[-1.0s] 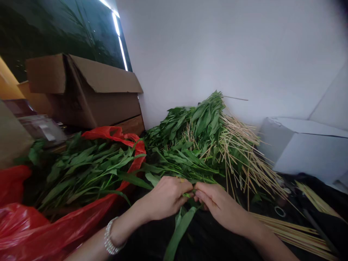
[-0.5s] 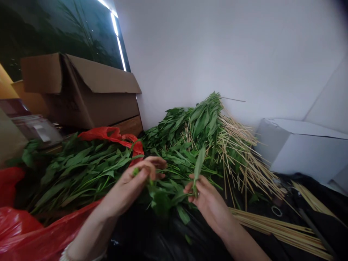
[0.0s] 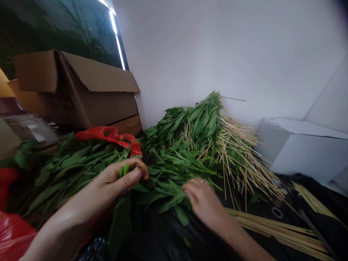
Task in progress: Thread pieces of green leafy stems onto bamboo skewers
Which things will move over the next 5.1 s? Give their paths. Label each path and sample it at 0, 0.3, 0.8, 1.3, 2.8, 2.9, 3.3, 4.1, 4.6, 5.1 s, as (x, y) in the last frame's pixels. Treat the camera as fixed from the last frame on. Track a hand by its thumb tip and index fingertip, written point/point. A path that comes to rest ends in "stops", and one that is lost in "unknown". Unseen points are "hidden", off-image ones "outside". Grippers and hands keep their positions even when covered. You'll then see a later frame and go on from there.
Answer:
bunch of plucked green leafy stems: (122, 204) (147, 186) (153, 186) (151, 186) hidden hidden (156, 185) (151, 177) (159, 191) (154, 183)
leafy water spinach sprig: (175, 194) (178, 195) (199, 165) hidden (184, 180) (183, 180) (189, 186) (190, 185) (192, 190) (189, 188)
left hand: (147, 170)/(147, 176) (165, 177)/(166, 180) (178, 184)/(179, 188) (181, 176)/(185, 173) unknown
right hand: (188, 191)/(181, 195) (197, 193)/(198, 199) (203, 175)/(203, 181) unknown

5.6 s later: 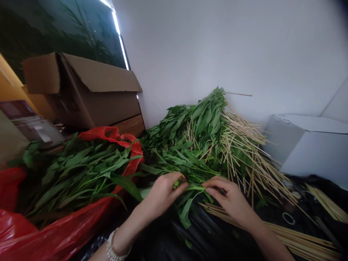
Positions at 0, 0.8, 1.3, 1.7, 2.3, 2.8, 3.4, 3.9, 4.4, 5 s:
bunch of plucked green leafy stems: (158, 193) (154, 184) (164, 192) (167, 192) (161, 184) (170, 196) (158, 208) (157, 206) (155, 206) (146, 202)
leafy water spinach sprig: (191, 191) (190, 190) (195, 194) (195, 188) (192, 185) (198, 195) hidden hidden hidden hidden
leafy water spinach sprig: hidden hidden hidden hidden hidden hidden hidden hidden (190, 178) (197, 157)
left hand: (187, 183)/(186, 184) (165, 165)/(168, 170) (193, 197)/(194, 196) (186, 186)/(190, 187) (168, 161)/(170, 163) (198, 199)/(202, 196) (169, 173)/(173, 178) (162, 172)/(166, 176) (165, 173)/(169, 176) (154, 168)/(157, 168)
right hand: (206, 188)/(202, 188) (206, 189)/(202, 190) (202, 193)/(196, 193) (202, 190)/(197, 194) (206, 183)/(204, 193) (197, 196)/(200, 207) (206, 185)/(201, 181) (206, 181)/(203, 180) (204, 184)/(202, 184) (214, 178)/(210, 175)

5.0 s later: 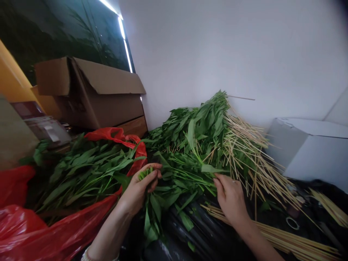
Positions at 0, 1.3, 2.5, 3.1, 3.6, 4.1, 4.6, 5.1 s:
bunch of plucked green leafy stems: (151, 202) (156, 185) hidden (157, 185) (157, 182) (162, 190) (154, 184) (162, 195)
leafy water spinach sprig: (200, 159) (192, 181) (194, 184) (195, 184) (197, 183) (196, 189) (193, 191) (195, 196)
left hand: (159, 169)/(161, 168) (177, 181)/(180, 180) unknown
right hand: (217, 180)/(213, 177) (213, 188)/(205, 182) (213, 186)/(206, 183) (208, 188)/(205, 186) (213, 186)/(211, 187) (208, 191)/(205, 189) (209, 192)/(204, 191) (203, 199)/(199, 197)

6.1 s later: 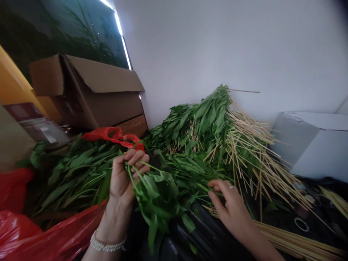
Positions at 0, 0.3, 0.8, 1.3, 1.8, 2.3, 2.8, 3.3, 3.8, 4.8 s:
bunch of plucked green leafy stems: (152, 197) (149, 197) (160, 193) (164, 193) (167, 200) (170, 201) (164, 203) (155, 207) (142, 213) (150, 191)
leafy water spinach sprig: (201, 186) (202, 180) (200, 194) (199, 201) (202, 213) (197, 205) (198, 205) hidden hidden hidden
left hand: (134, 157)/(129, 162) (131, 156)/(126, 163) (186, 180)/(189, 180) (197, 201)/(197, 199) (176, 171)/(178, 180) (197, 193)/(195, 192) (197, 210)/(194, 208) (160, 174)/(162, 179) (142, 173)/(142, 172) (173, 174)/(177, 172)
right hand: (211, 193)/(208, 188) (214, 190)/(211, 185) (211, 190)/(205, 186) (206, 198)/(204, 203) (209, 195)/(206, 208) (204, 206)/(196, 182) (206, 211)/(200, 219) (200, 205)/(205, 216) (213, 189)/(210, 190) (210, 189)/(204, 190)

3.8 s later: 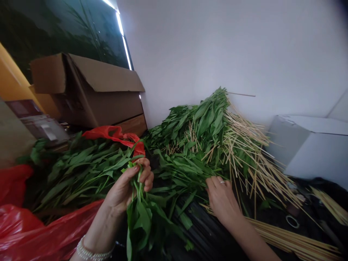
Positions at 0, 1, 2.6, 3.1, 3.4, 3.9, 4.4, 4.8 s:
bunch of plucked green leafy stems: (142, 207) (149, 187) (153, 182) (151, 186) (150, 187) (148, 190) (152, 187) (156, 189)
leafy water spinach sprig: (195, 174) (189, 170) (189, 185) (192, 177) (190, 177) (192, 193) stops
left hand: (142, 169)/(143, 168) (171, 172)/(176, 170) (164, 170)/(167, 170) unknown
right hand: (209, 187)/(207, 189) (207, 187)/(201, 188) (207, 191)/(201, 194) (210, 187)/(207, 188) (207, 188)/(207, 191) (203, 196)/(205, 200) (203, 197)/(206, 200) (199, 196)/(206, 201)

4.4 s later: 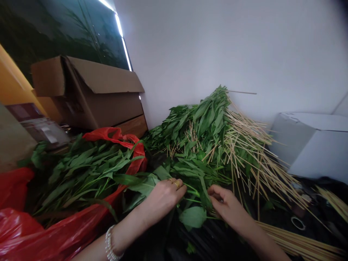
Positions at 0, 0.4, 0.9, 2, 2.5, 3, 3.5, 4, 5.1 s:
bunch of plucked green leafy stems: (152, 188) (156, 190) (153, 183) (158, 192) (152, 195) (157, 194) (160, 195) (156, 196) (157, 194)
leafy water spinach sprig: (194, 194) (191, 195) (196, 187) (195, 193) (184, 182) (195, 199) (191, 191) (190, 194) (198, 179)
left hand: (182, 193)/(184, 193) (177, 186)/(183, 185) (163, 162)/(166, 163) (185, 191)/(188, 193) (162, 164)/(163, 162) (189, 198)/(192, 196) (181, 189)/(182, 189) (176, 179)/(179, 178) (157, 161)/(158, 165)
right hand: (204, 199)/(207, 202) (200, 198)/(207, 203) (212, 190)/(215, 195) (202, 198)/(203, 203) (209, 196)/(200, 193) (209, 204)/(199, 202) (209, 196)/(202, 191) (211, 196)/(200, 188) (211, 188)/(206, 190)

